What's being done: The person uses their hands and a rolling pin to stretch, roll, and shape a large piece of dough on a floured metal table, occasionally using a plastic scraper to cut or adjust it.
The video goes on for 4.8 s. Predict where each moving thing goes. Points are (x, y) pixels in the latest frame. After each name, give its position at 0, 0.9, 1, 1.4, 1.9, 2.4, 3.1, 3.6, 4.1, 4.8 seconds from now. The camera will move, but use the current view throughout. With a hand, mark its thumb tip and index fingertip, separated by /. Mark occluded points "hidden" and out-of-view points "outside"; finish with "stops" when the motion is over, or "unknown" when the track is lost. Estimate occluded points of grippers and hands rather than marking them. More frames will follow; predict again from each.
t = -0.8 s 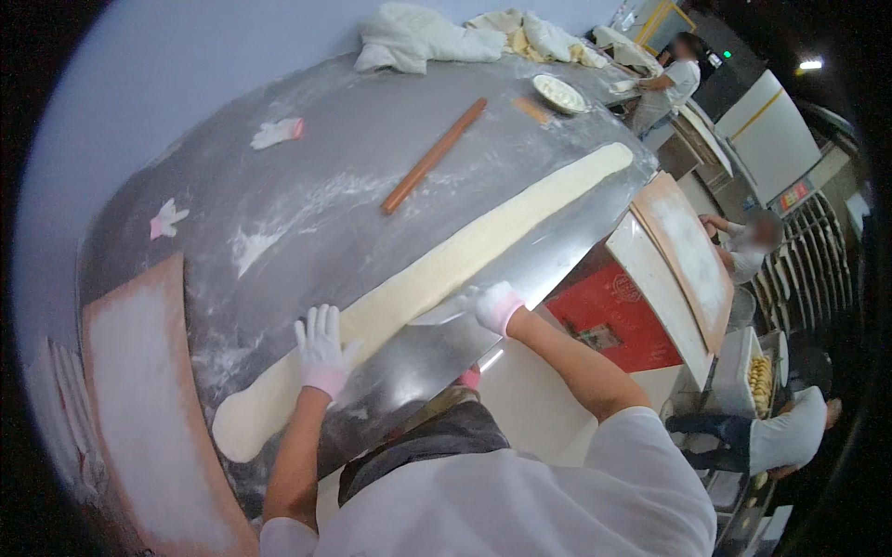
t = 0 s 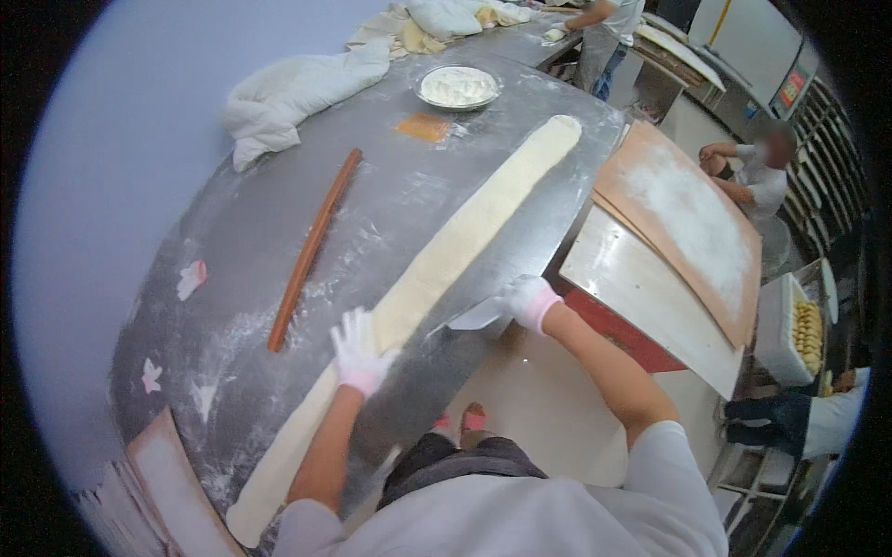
metal cleaver: (481, 315) (531, 211) (545, 183) (568, 186) (574, 168) (568, 148) (524, 123) (433, 200) (367, 255) (269, 390)
left hand: (385, 348)/(350, 309) (477, 226)/(456, 192) (485, 212)/(463, 180) (512, 182)/(490, 155) (545, 161)/(531, 137) (561, 134)/(551, 116) (487, 213)/(455, 189) (428, 267)/(386, 255) (359, 334)/(319, 335) (269, 461)/(241, 462)
right hand: (486, 309)/(481, 307) (542, 191)/(536, 191) (550, 179)/(543, 178) (573, 174)/(571, 176) (574, 157)/(574, 160) (571, 153)/(572, 158) (528, 116)/(521, 120) (441, 195)/(439, 196) (377, 252)/(379, 251) (278, 394)/(282, 388)

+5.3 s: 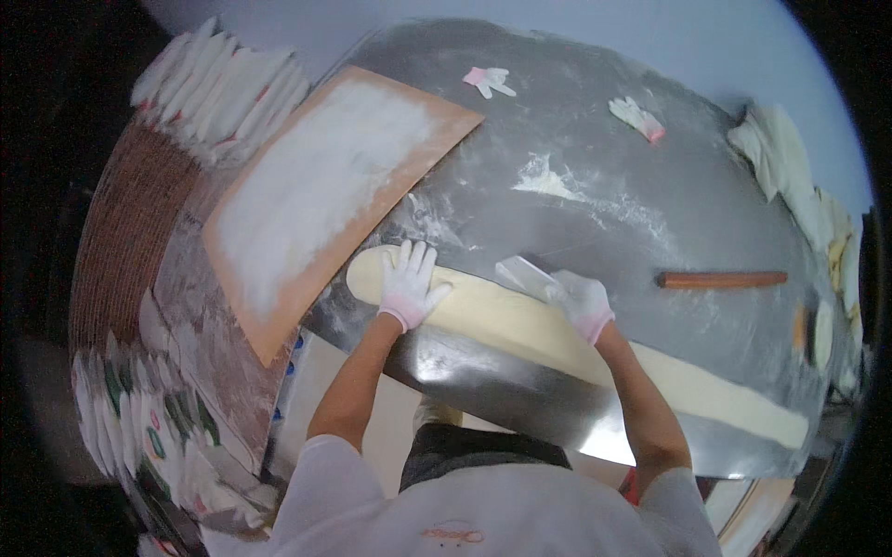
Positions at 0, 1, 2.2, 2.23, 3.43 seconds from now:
metal cleaver: (527, 277) (403, 257) (570, 378) (573, 371) (342, 266)
left hand: (423, 284)/(405, 247) (331, 258)/(339, 241) (433, 336)/(455, 285) (430, 335)/(453, 285) (327, 266)/(334, 252)
right hand: (528, 289)/(527, 284) (405, 289)/(405, 281) (566, 392)/(576, 374) (565, 388)/(576, 371) (317, 292)/(337, 282)

